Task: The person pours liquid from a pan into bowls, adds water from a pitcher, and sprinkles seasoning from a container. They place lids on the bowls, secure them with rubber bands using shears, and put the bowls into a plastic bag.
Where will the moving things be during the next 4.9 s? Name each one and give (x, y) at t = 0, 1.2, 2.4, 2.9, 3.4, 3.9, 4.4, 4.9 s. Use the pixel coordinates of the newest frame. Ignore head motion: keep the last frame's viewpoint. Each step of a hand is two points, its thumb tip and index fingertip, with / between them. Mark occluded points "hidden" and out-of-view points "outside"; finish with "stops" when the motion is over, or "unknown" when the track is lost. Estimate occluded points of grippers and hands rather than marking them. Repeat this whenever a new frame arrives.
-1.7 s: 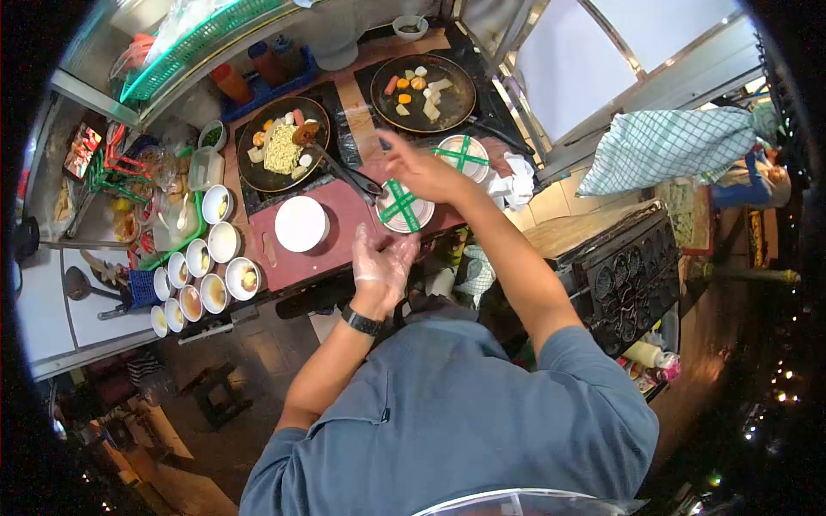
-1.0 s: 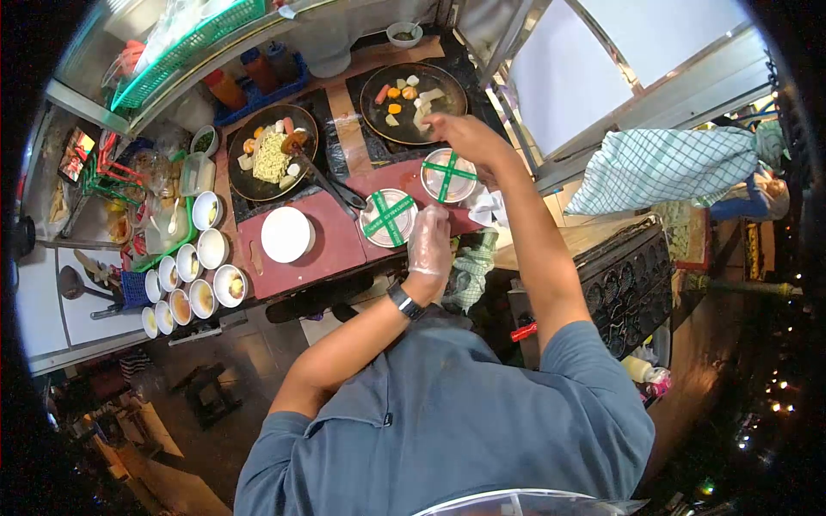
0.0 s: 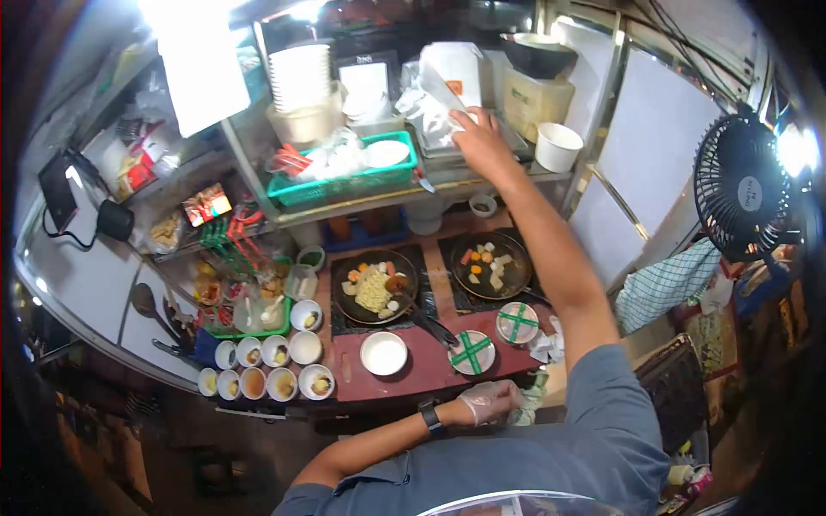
clear plastic bag: (430, 103) (322, 346) (327, 406) (312, 411) (324, 406) (332, 407) (350, 398) (385, 394)
left hand: (519, 396)/(508, 402) (322, 313)/(329, 310) (317, 411)/(313, 384) (309, 407)/(301, 388) (308, 412)/(306, 390) (301, 403)/(306, 386) (312, 398)/(326, 384) (360, 402)/(367, 386)
right hand: (464, 140)/(458, 135) (330, 368)/(315, 355) (335, 404)/(334, 385) (331, 421)/(326, 403) (333, 408)/(346, 397) (352, 421)/(354, 402) (385, 408)/(391, 383) (413, 413)/(411, 394)

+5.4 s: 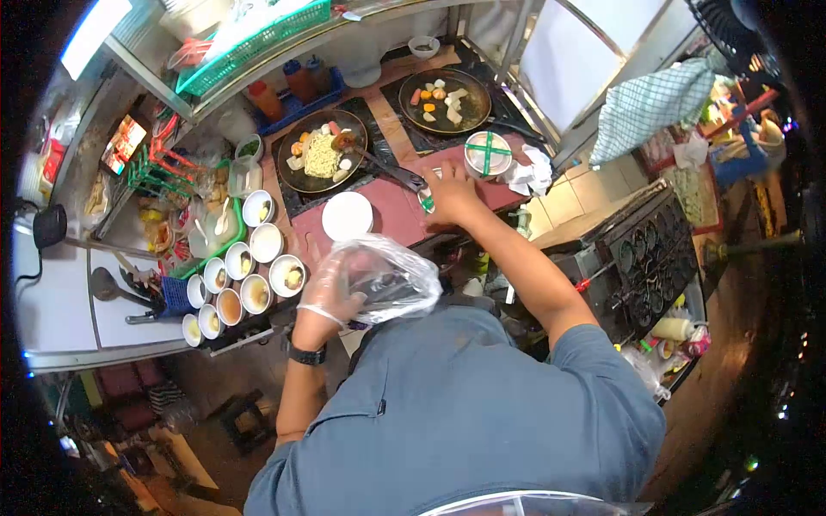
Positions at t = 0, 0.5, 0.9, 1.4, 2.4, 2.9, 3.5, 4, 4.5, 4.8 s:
white lidded bowl with green tape cross: (439, 192) (449, 187) (467, 195) (458, 204) (470, 193) hidden hidden hidden hidden hidden
white lidded bowl with green tape cross: (488, 154) (488, 154) (488, 154) (488, 154) (491, 145) (478, 176) (495, 167) stops
clear plastic bag: (388, 277) (449, 264) (481, 231) (452, 216) (469, 199) (472, 196) (482, 187) (483, 178) (488, 172) (486, 170)
left hand: (356, 286)/(354, 246) (421, 272)/(422, 236) (459, 234)/(451, 199) (460, 229)/(441, 179) (479, 215)/(454, 167) (487, 204)/(466, 162) (478, 175)/(465, 162) (478, 171)/(462, 161) (480, 161)/(456, 145) (459, 178)/(452, 154)
right hand: (430, 219)/(428, 167) (445, 209)/(435, 164) (474, 218)/(444, 168) (459, 226)/(439, 186) (498, 171)/(469, 128) (486, 206)/(450, 161) (513, 159)/(513, 149) (518, 175)/(516, 155) (519, 145)/(525, 125) (516, 134)/(525, 136)

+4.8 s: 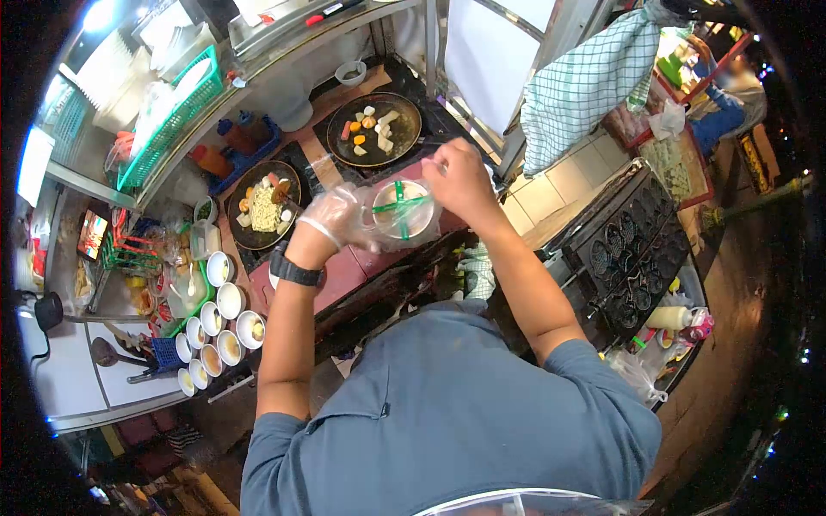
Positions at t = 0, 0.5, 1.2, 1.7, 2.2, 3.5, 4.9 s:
left hand: (371, 224)/(361, 201) (382, 169)/(369, 166) (392, 162)/(388, 165) (398, 149)/(402, 154) (394, 174)/(386, 144) (395, 174)/(394, 172) (401, 204)/(391, 193)
right hand: (425, 163)/(438, 162) (408, 161)/(418, 154) (413, 158)/(416, 150) (405, 164)/(413, 163) (402, 170)/(405, 162) (412, 184)/(405, 181) (187, 167)/(186, 158)

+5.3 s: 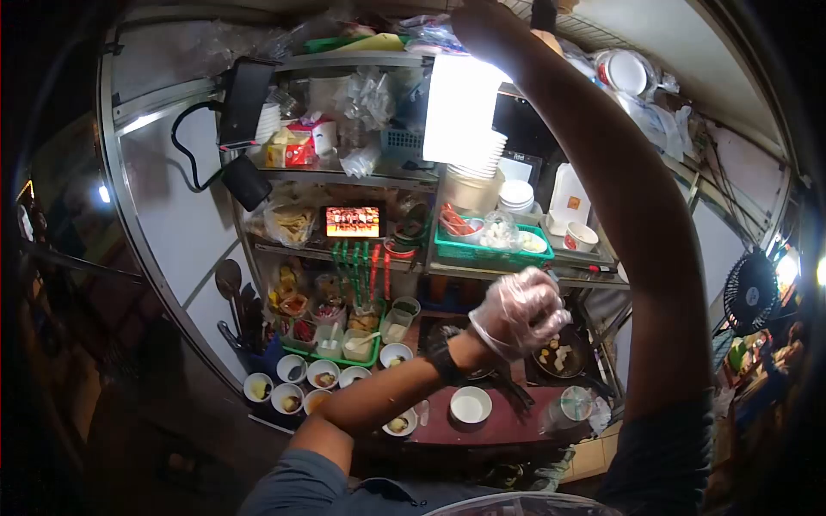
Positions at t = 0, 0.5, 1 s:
left hand: (563, 315)/(552, 311) (444, 85)/(436, 42) (453, 56)/(449, 26)
right hand: (461, 32)/(463, 29) (459, 16)/(461, 13) (432, 101)/(412, 82)

